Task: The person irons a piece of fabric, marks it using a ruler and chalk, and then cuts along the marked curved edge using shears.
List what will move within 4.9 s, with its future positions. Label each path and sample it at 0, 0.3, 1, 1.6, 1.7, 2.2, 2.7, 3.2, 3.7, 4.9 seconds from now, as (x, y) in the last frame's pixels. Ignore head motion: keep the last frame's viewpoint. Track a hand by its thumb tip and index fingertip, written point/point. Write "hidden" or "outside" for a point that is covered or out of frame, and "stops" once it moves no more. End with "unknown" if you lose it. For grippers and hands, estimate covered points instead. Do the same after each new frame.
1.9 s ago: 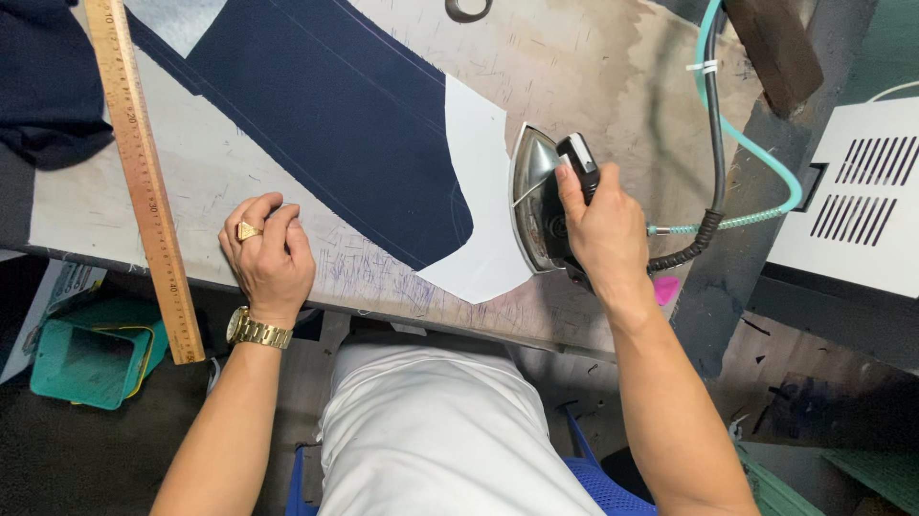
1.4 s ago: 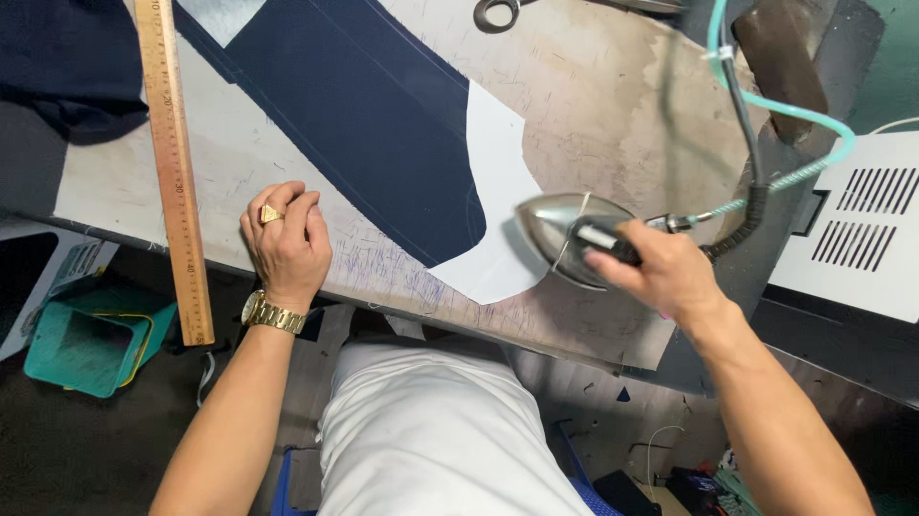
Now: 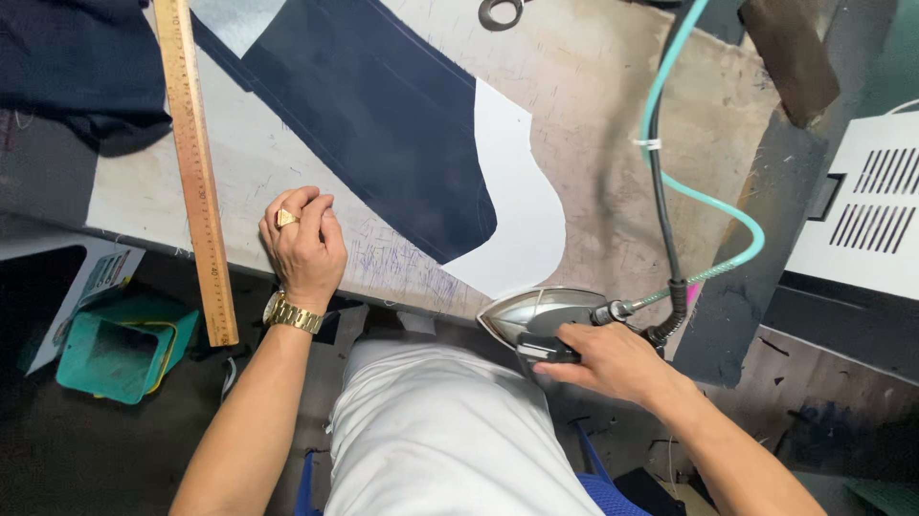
steam iron with black handle: (557, 322) (545, 275) (500, 197) (486, 135) (498, 125) (510, 104) (566, 92) (529, 218) (548, 225) (527, 282)
right hand: (542, 371)/(571, 353) (556, 252)/(576, 272) (501, 156)/(529, 190) (477, 99)/(524, 121) (489, 88)/(535, 105) (500, 59)/(549, 78) (563, 36)/(608, 63) (528, 193)/(565, 211) (545, 205)/(583, 217) (517, 286)/(548, 289)

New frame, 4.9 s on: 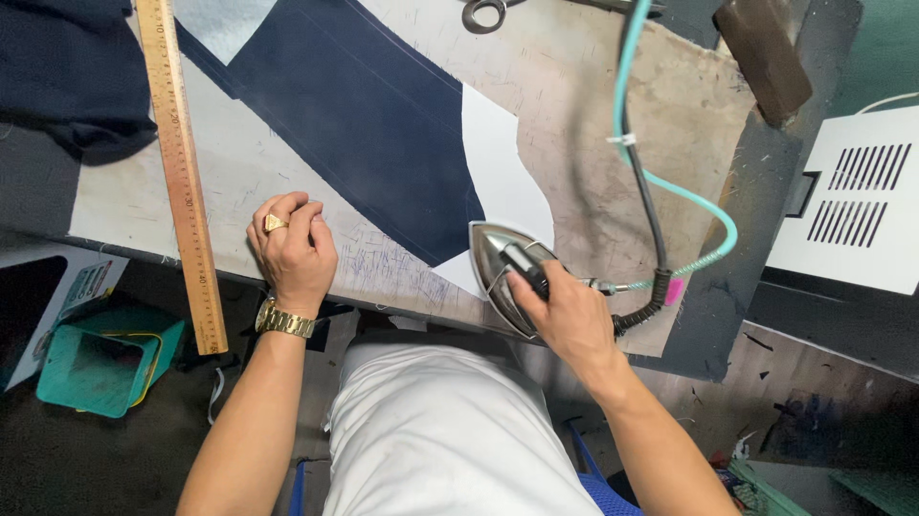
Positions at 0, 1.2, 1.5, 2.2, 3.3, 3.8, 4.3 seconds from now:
steam iron with black handle: (520, 280) (494, 110) (493, 146) (548, 248) (529, 272) (469, 181) (502, 138)
right hand: (511, 284)/(541, 285) (481, 41)/(520, 69) (476, 101)/(518, 122) (534, 258)/(567, 260) (525, 266)/(554, 277) (447, 155)/(493, 169) (499, 77)/(530, 111)

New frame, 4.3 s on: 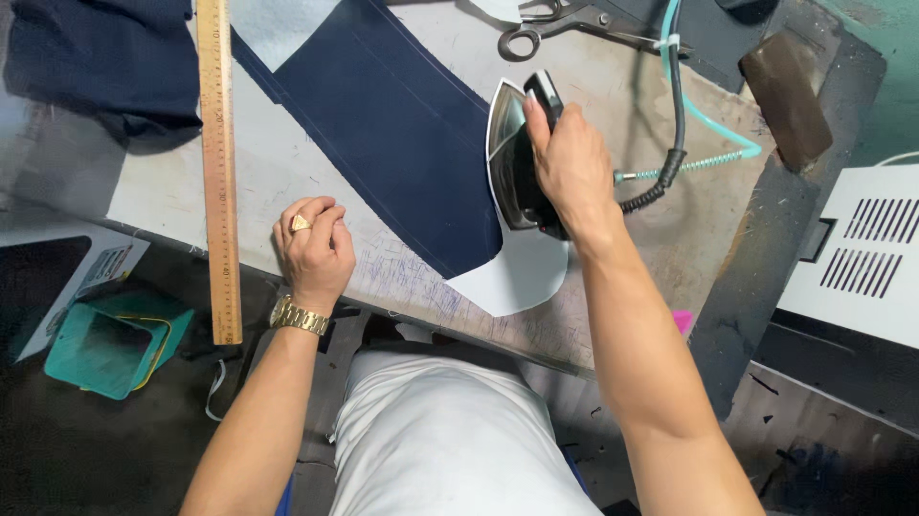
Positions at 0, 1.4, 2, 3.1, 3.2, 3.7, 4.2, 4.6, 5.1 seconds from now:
steam iron with black handle: (526, 161) (633, 170) (668, 184) stops
navy sleeve piece with fused white cap and cuff: (395, 136) (423, 159) outside (94, 96) stops
navy sleeve piece with white cuff: (103, 69) (103, 69) (103, 69) (503, 212) (505, 211) (581, 158) (491, 247) (442, 202) (448, 127)
left hand: (332, 220)/(345, 214) (334, 101)/(336, 113) outside (471, 159)/(470, 157) (509, 156)/(508, 153) (562, 196)/(536, 128) (396, 172)/(413, 158) (303, 109)/(290, 98) outside
right hand: (530, 104)/(556, 138) (644, 129)/(666, 152) (168, 154)/(179, 101) (505, 228)/(559, 212) (537, 210)/(546, 206) (677, 206)/(664, 206) (645, 283)/(695, 298) (581, 260)/(630, 257) (616, 219)/(618, 205)

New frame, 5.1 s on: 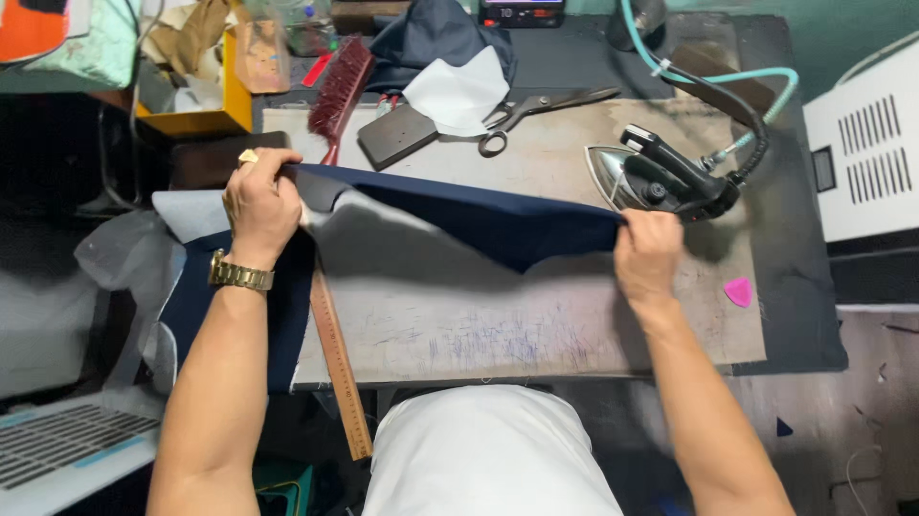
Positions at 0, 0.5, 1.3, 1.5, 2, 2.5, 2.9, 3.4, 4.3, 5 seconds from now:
navy sleeve piece with white cuff: (467, 218) (481, 261) (465, 270) (465, 270) (465, 270) (488, 276) (471, 263) (460, 243) (532, 277) (532, 277)
long wooden ruler: (326, 318) (326, 318) (322, 309) (343, 365) (389, 351) (378, 151) (349, 103) (218, 163) (473, 307) (517, 302)
pink triangular tailor's chalk: (738, 292) (738, 292) (734, 288) (735, 287) (716, 290) (625, 258) (628, 251) (616, 300) (602, 297) (610, 298)
left hand: (279, 180)/(300, 162) (291, 266)/(300, 250) (370, 395)/(359, 391) (425, 427)/(416, 426) (482, 384)/(479, 395) (371, 214)/(350, 187) (329, 179)/(328, 179) (263, 199)/(270, 196) (541, 344)/(526, 340) (578, 336)/(567, 334)
right hand: (626, 227)/(621, 216) (610, 320)/(625, 308) (733, 296)/(745, 280) (738, 305)/(746, 284) (711, 292)/(707, 288) (627, 254)/(620, 262) (635, 251)/(628, 256) (623, 305)/(616, 310) (593, 300)/(598, 304) (608, 297)/(603, 292)

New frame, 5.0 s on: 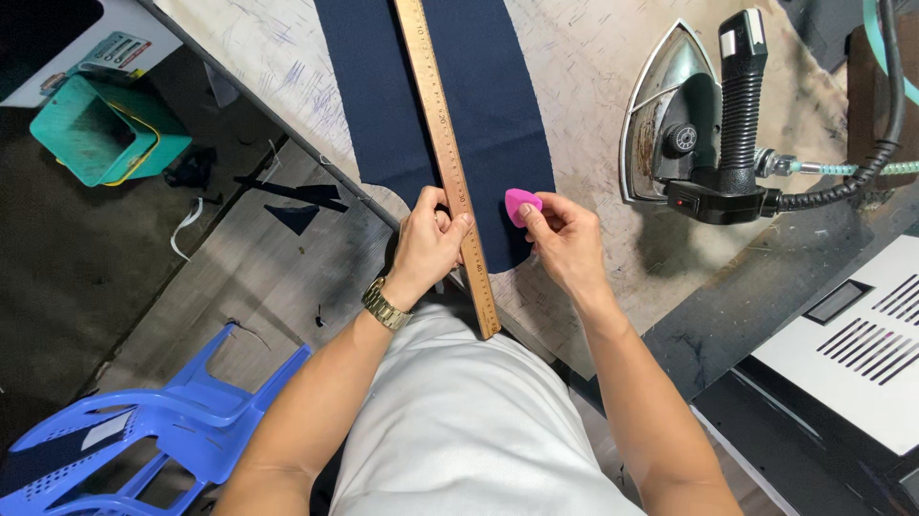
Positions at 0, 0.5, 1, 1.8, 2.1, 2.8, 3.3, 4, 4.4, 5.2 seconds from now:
navy sleeve piece with white cuff: (459, 93) (459, 93) (459, 93) (459, 93) (429, 42) outside stops
long wooden ruler: (442, 132) (442, 136) (444, 136) outside outside outside outside outside stops
pink triangular tailor's chalk: (521, 206) (494, 187) (465, 148) (612, 302) stops
curved white interfacing piece: outside outside outside outside outside outside outside (476, 69) (474, 94) (474, 108)
left hand: (459, 215)/(454, 205) (458, 215)/(452, 204) (457, 214)/(451, 206) (362, 12)/outside outside outside outside (387, 28)/(401, 14) (387, 55)/(386, 54) (376, 44)/(361, 52)
right hand: (523, 206)/(525, 199) (498, 190)/(506, 175) (464, 155)/(470, 139) (592, 264)/(605, 253) (540, 184)/(570, 174) outside outside (555, 54)/(588, 49) (541, 118)/(566, 102) (529, 121)/(564, 115)

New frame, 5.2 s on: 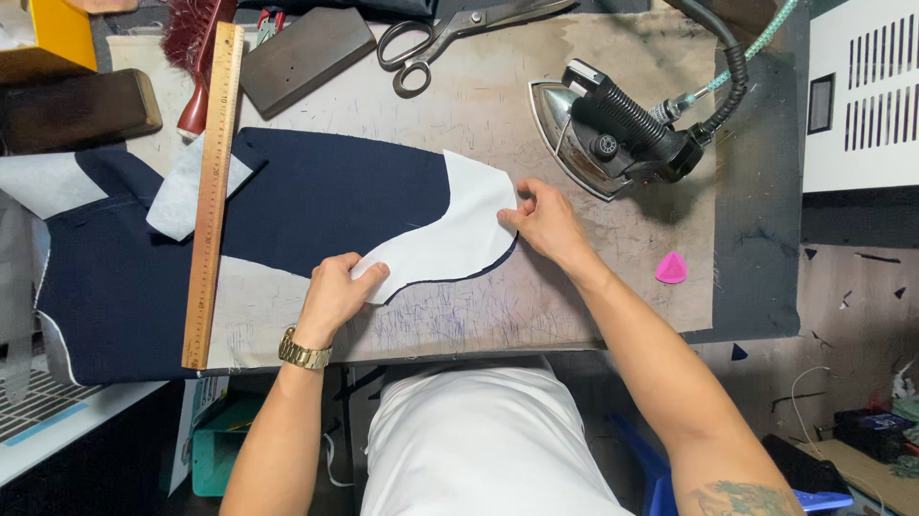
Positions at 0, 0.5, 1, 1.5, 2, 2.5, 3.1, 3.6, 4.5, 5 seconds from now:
steam iron with black handle: (609, 136) (609, 136) (609, 136) (609, 136) (603, 134) (544, 186) (490, 186) (544, 157) (411, 270) (455, 335)
left hand: (378, 271)/(373, 281) (393, 256)/(381, 238) (494, 252)/(492, 215) (496, 253)/(493, 217) (433, 248)/(431, 220) (345, 295)/(330, 270) (377, 315)/(365, 285) (380, 313)/(365, 285) (336, 326)/(325, 301) (267, 342)/(262, 321)
right hand: (501, 219)/(515, 191) (510, 230)/(525, 201) (513, 223)/(531, 202) (632, 150)/(635, 145) (625, 149)/(628, 99) (534, 150)/(554, 153) (463, 160)/(500, 159) (521, 113)/(565, 131) (375, 316)/(401, 285) (435, 402)/(458, 364)

